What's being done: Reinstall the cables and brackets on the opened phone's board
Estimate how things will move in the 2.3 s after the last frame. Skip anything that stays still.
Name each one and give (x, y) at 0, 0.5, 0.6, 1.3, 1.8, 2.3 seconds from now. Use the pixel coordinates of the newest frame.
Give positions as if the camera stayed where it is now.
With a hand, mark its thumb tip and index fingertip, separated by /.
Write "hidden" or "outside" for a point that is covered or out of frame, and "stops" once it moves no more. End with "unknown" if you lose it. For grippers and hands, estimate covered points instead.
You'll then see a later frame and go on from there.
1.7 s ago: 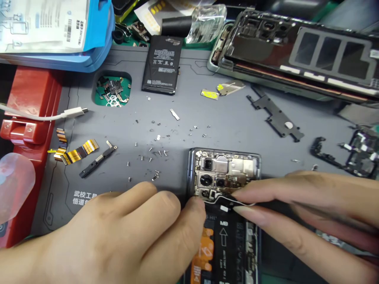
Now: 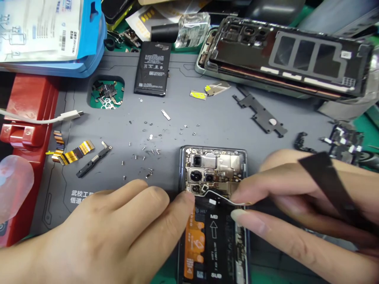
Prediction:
black tweezers: hidden (354, 202) (358, 199) (325, 204) (317, 203) (313, 196)
wide black flex cable marked MB/SUB: hidden (215, 237) (219, 238) (234, 241) (218, 237) (219, 241)
left hand: (164, 230)/(187, 199) (163, 228)/(189, 198) (163, 225)/(190, 196) (157, 226)/(188, 198) (160, 225)/(187, 197) (161, 228)/(190, 198)

